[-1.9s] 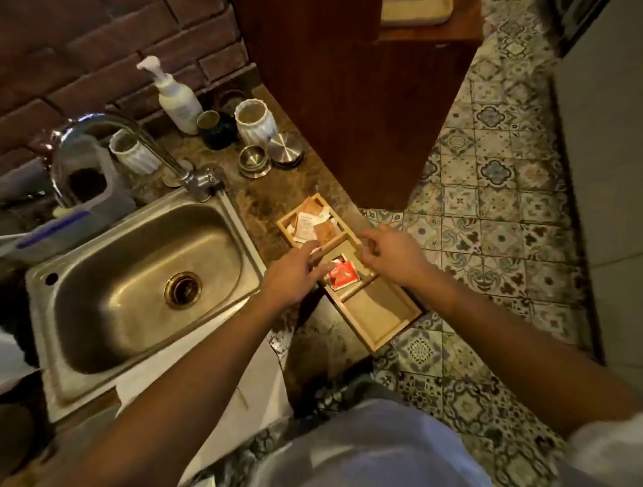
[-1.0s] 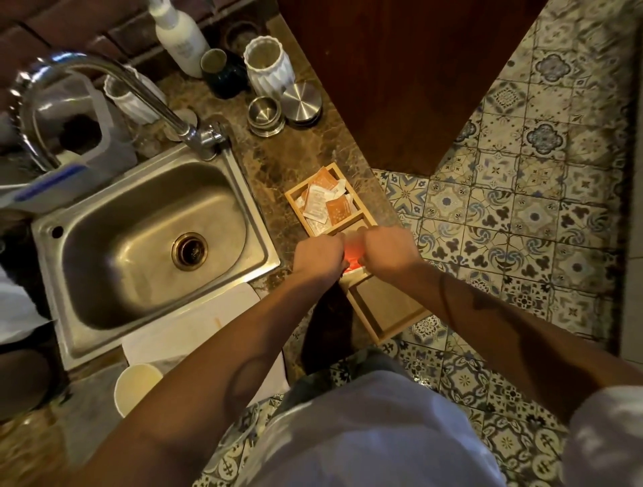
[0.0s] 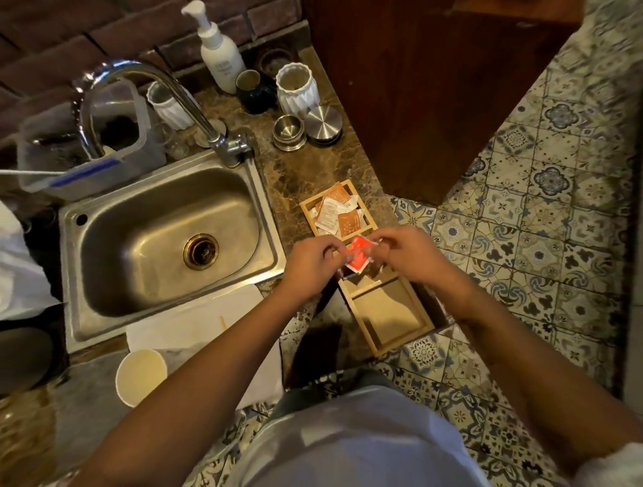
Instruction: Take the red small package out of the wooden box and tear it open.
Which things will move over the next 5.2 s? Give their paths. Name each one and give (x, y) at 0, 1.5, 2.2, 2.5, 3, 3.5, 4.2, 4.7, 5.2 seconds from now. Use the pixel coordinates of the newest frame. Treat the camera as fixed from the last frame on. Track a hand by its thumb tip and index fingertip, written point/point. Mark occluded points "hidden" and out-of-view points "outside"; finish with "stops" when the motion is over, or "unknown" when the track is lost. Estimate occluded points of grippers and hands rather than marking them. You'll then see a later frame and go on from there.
small red sachet: (360, 253) outside outside outside outside outside outside outside outside
left hand: (352, 254)/(346, 255) (1, 334)/(12, 321) outside outside outside outside/(47, 371) outside outside outside
right hand: (365, 246)/(363, 245) (9, 363)/(21, 349) outside (19, 348)/(26, 342) (17, 387)/outside outside outside outside outside

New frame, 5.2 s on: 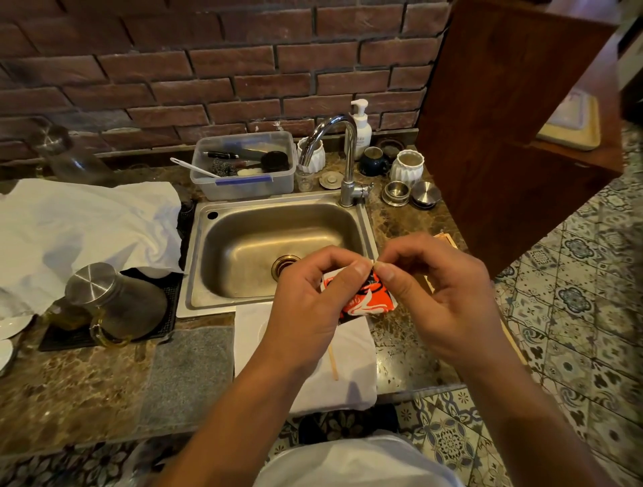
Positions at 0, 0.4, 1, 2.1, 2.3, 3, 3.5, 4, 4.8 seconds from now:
small red sachet: (366, 295) (359, 288) (339, 267) (334, 257) (336, 258) (327, 254) (330, 251) (323, 243) (326, 250)
left hand: (365, 263)/(372, 271) (360, 254)/(369, 266) (352, 251)/(351, 259) (346, 241)/(353, 260) (346, 242)/(353, 259) (346, 248)/(346, 273) (342, 244)/(348, 271) (337, 239)/(345, 266) (344, 255)/(351, 280)
right hand: (380, 268)/(375, 264) (379, 263)/(377, 258) (365, 266)/(364, 267) (360, 258)/(355, 251) (362, 256)/(358, 248) (356, 259)/(354, 269) (359, 252)/(350, 247) (358, 250)/(356, 250) (355, 263)/(351, 265)

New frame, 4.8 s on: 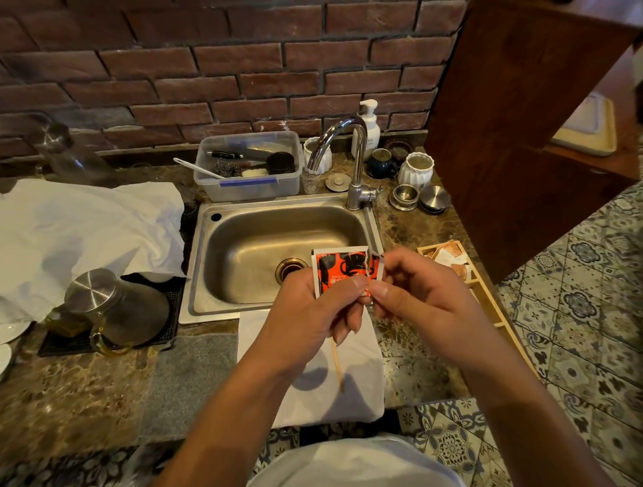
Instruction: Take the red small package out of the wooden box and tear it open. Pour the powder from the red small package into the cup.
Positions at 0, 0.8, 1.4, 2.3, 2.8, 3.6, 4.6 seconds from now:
small red sachet: (342, 271) (337, 265) (343, 257) (321, 264) (343, 293) (333, 306) (381, 303)
torn red sachet strip: hidden hidden (399, 256) (414, 243) (368, 275) (354, 276) (420, 300)
left hand: (361, 276)/(369, 303) (357, 269)/(368, 293) (363, 260)/(378, 284) (310, 245)/(334, 290) (337, 276)/(332, 323) (323, 287)/(337, 323) (377, 309)/(386, 308)
right hand: (373, 286)/(369, 287) (370, 276)/(366, 267) (382, 266)/(383, 265) (405, 261)/(401, 258) (368, 289)/(363, 283) (360, 291)/(355, 283) (420, 306)/(422, 311)

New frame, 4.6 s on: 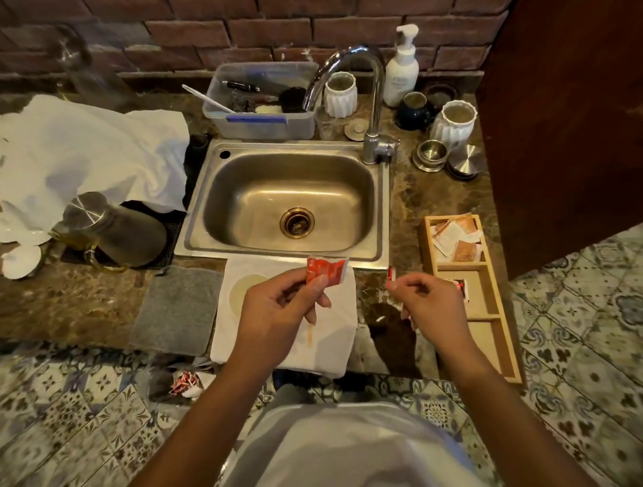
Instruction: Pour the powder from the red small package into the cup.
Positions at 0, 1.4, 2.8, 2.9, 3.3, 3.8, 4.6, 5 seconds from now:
small red sachet: (325, 272) (278, 292) (253, 322) stops
torn red sachet strip: (391, 275) hidden (365, 314) stops
left hand: (320, 277)/(330, 278) (267, 293)/(279, 306) (244, 319)/(249, 340) (243, 318)/(246, 342) stops
right hand: (391, 281)/(392, 287) (342, 284)/(339, 294) (257, 324)/(266, 342) (257, 324)/(263, 343) (259, 324)/(269, 345) (260, 320)/(267, 343) stops

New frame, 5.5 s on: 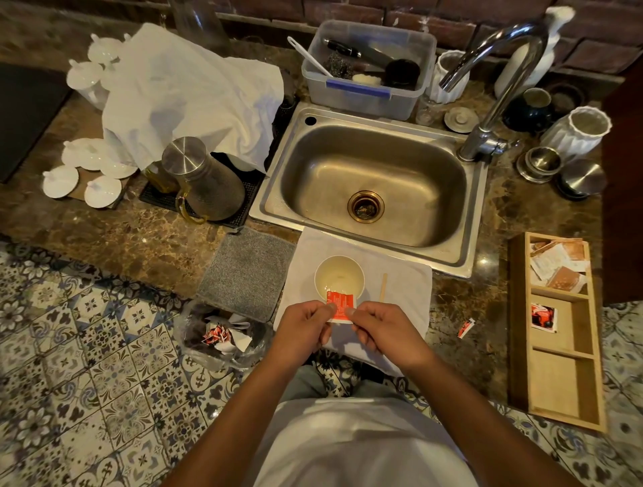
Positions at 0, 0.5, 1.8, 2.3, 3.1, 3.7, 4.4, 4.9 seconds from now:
small red sachet: (341, 305) (341, 303) (344, 300) (342, 304) (344, 307) (339, 297) (381, 287) (437, 311)
left hand: (333, 304)/(332, 329) (328, 298)/(333, 322) (337, 296)/(337, 321) (336, 301)/(332, 323) (333, 299)/(335, 315) (329, 289)/(333, 302) (374, 284)/(373, 295) (433, 312)/(430, 319)
right hand: (347, 308)/(354, 331) (349, 304)/(358, 329) (354, 299)/(359, 318) (352, 303)/(360, 321) (348, 302)/(343, 317) (351, 305)/(353, 320) (395, 302)/(398, 317) (451, 327)/(453, 343)

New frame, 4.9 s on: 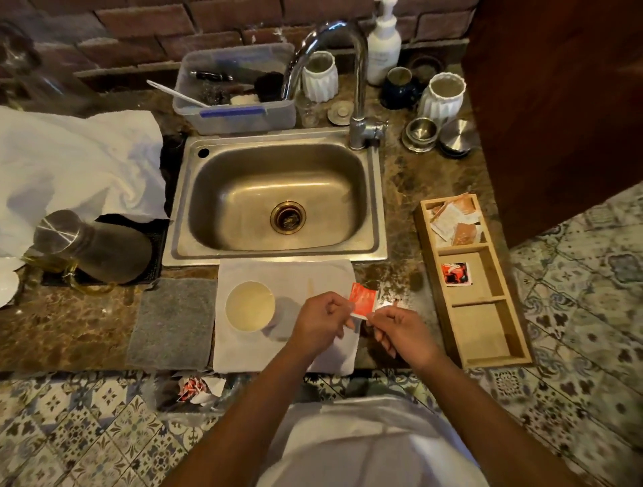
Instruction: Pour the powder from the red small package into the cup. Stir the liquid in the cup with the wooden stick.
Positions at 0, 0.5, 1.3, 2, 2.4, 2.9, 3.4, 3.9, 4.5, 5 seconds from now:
small red sachet: (363, 300) (386, 314) stops
wooden stir stick: (310, 287) (310, 287) (310, 287) (310, 287) (310, 287) (317, 305) (322, 342) (306, 275) (254, 294) (266, 301)
left hand: (351, 306)/(350, 313) (378, 316)/(376, 323) (383, 320)/(374, 324) (290, 331)/(295, 340) (230, 322)/(249, 338) (236, 320)/(244, 341) stops
right hand: (369, 314)/(372, 330) (393, 329)/(394, 343) (396, 330)/(403, 344) (321, 326)/(323, 306) (313, 335)/(301, 311) (321, 341)/(314, 332) (325, 337)/(323, 335) (296, 254)/(298, 252) (256, 291)/(258, 289) (261, 299)/(267, 295)

